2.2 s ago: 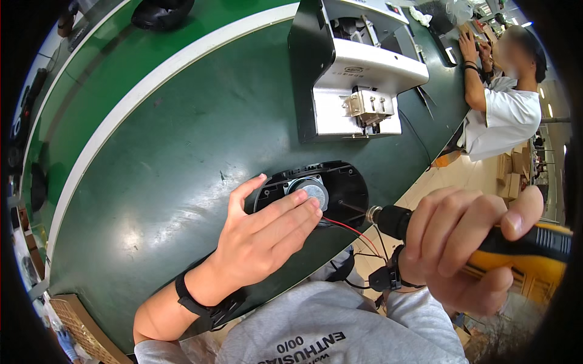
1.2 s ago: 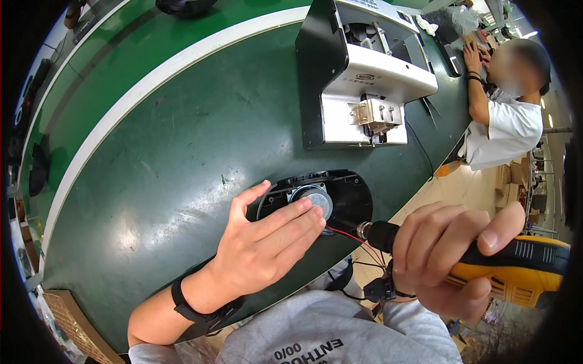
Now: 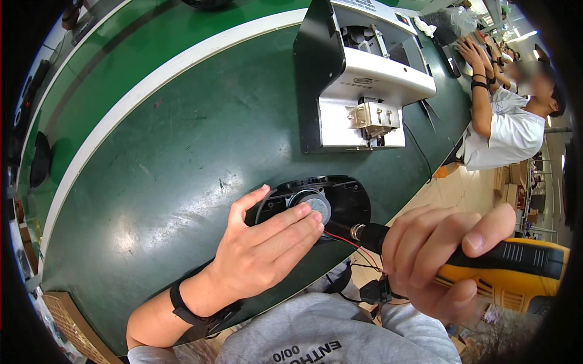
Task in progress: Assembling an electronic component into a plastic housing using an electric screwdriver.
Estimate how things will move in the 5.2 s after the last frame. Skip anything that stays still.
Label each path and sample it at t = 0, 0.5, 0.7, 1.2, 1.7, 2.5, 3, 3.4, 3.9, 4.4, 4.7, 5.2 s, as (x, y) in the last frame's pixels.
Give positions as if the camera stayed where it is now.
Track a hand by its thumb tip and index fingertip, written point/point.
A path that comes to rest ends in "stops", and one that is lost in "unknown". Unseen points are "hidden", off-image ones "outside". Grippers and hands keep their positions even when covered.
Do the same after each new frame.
yellow electric screwdriver: (474, 261) (475, 264) (469, 257) (466, 259) (461, 263) (468, 286) (476, 264) (472, 126) (396, 63) (366, 49) (261, 38) (216, 43)
black plastic housing with speaker: (312, 207) (312, 207) (309, 206) (311, 206) (311, 206) (317, 206) (316, 195) (192, 108) (127, 50) (141, 38) stops
left hand: (300, 247)/(317, 230) (301, 243)/(312, 231) (299, 246)/(314, 231) (303, 241)/(311, 232) (304, 240)/(310, 232) (305, 246)/(320, 226) (298, 240)/(316, 218) (191, 158)/(176, 120) (128, 72)/(117, 47) (227, 189)/(227, 162) (205, 177)/(210, 162) (191, 168)/(202, 159)
right hand: (468, 304)/(479, 234) (470, 313)/(485, 238) (464, 310)/(479, 233) (458, 313)/(472, 239) (448, 320)/(467, 242) (396, 322)/(434, 255) (434, 294)/(444, 204) (412, 183)/(391, 106) (277, 151)/(250, 139) (216, 186)/(177, 131) (173, 174)/(146, 139) (172, 173)/(143, 149)

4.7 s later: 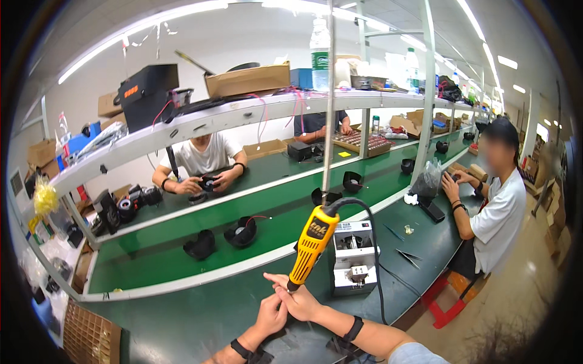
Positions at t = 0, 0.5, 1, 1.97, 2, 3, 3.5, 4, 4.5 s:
yellow electric screwdriver: (312, 246) (296, 246) (293, 256) (297, 263) (297, 263) (348, 241) (348, 248) (356, 249) (294, 242)
left hand: (286, 299)/(290, 294) (280, 295)/(285, 294) (281, 303)/(283, 299) (285, 307)/(282, 302) (285, 307)/(282, 302) (300, 302)/(298, 296) (299, 304)/(296, 298) (304, 305)/(301, 300) (276, 293)/(275, 290)
right hand: (278, 288)/(267, 275) (278, 287)/(264, 279) (274, 294)/(265, 277) (278, 294)/(264, 279) (278, 294)/(264, 280) (302, 272)/(284, 264) (292, 283)/(278, 272) (296, 287)/(282, 272) (274, 288)/(271, 270)

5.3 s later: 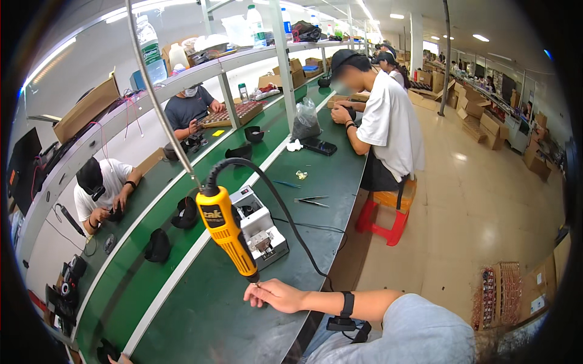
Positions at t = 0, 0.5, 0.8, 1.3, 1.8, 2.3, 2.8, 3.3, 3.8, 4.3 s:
yellow electric screwdriver: (228, 235) (197, 233) (180, 243) (211, 231) (254, 216) (246, 208) (240, 208) (236, 207) stops
left hand: (125, 354)/(110, 357) (116, 349)/(104, 353) (110, 336)/(112, 340) (207, 284)/(207, 280) (228, 283)/(224, 283) (228, 278)/(222, 277) stops
right hand: (251, 290)/(249, 300) (207, 296)/(211, 306) (195, 292)/(199, 299) (203, 274)/(193, 271) (214, 278)/(202, 273) (215, 270)/(209, 266) (218, 270)/(208, 265) (215, 270)/(202, 264) (216, 269)/(206, 265) (217, 269)/(209, 272)

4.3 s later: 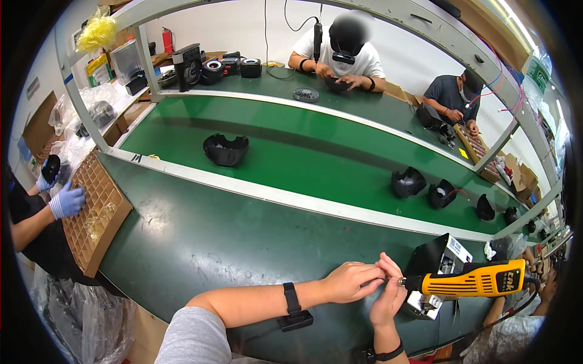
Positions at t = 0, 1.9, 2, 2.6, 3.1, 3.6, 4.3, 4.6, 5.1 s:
yellow electric screwdriver: (466, 282) (465, 278) (465, 278) (460, 276) (459, 278) (461, 273) stops
black plastic housing: hidden hidden hidden hidden hidden hidden (192, 148) (192, 148) (210, 148)
small round speaker with wires: hidden hidden hidden hidden hidden hidden (192, 146) (200, 146) (210, 145)
left hand: (379, 282)/(380, 278) (375, 281)/(381, 276) (375, 281)/(381, 276) (372, 278)/(375, 274) (368, 279)/(370, 275) (370, 277)/(373, 273) (367, 258)/(368, 256) (232, 161)/(223, 159) (211, 156)/(197, 131)
right hand: (396, 277)/(381, 263) (392, 275)/(377, 263) (392, 275)/(377, 263) (385, 275)/(372, 264) (380, 276)/(369, 265) (385, 275)/(373, 264) (395, 271)/(378, 261) (392, 272)/(375, 263) (389, 272)/(375, 261)

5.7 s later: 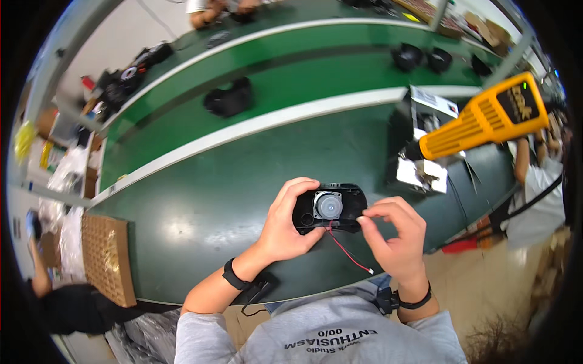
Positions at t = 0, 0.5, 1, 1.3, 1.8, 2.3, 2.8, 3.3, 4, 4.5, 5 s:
black plastic housing: (330, 208) (368, 220) (363, 218) (365, 218) (365, 220) (379, 220) (369, 218) stops
small round speaker with wires: (329, 206) (370, 217) (365, 216) (365, 216) (366, 218) stops
left hand: (322, 224)/(315, 183) (360, 247)/(366, 203) (357, 242)/(364, 201) (358, 243)/(363, 203) (355, 243)/(365, 207) (357, 243)/(363, 226) (353, 241)/(368, 215) (353, 238)/(367, 205) stops
right hand: (365, 217)/(371, 212) (366, 230)/(381, 218) (365, 229)/(379, 220) (365, 229)/(378, 220) (364, 229)/(377, 221) (472, 183)/(489, 167) (398, 216)/(414, 206) (363, 229)/(376, 215) stops

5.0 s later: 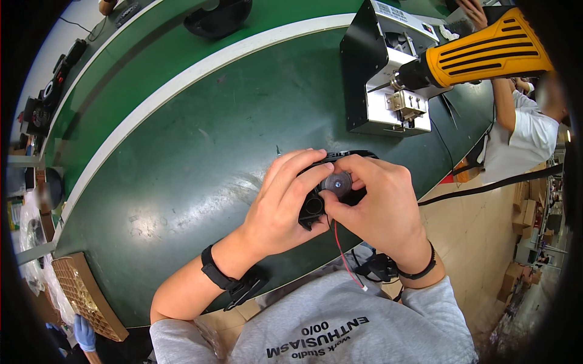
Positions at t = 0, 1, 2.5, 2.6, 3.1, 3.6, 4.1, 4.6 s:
yellow electric screwdriver: (478, 55) (462, 47) (468, 45) (468, 45) (468, 45) (457, 47) (526, 112) (519, 103)
left hand: (320, 205)/(330, 166) (319, 208)/(326, 187) (322, 207)/(328, 165) unknown
right hand: (334, 192)/(341, 169) (477, 30)/(484, 5) (333, 191)/(340, 171) (333, 192)/(341, 171) (334, 193)/(341, 171) (493, 35)/outside (521, 86)/(512, 63) (488, 70)/(491, 66)

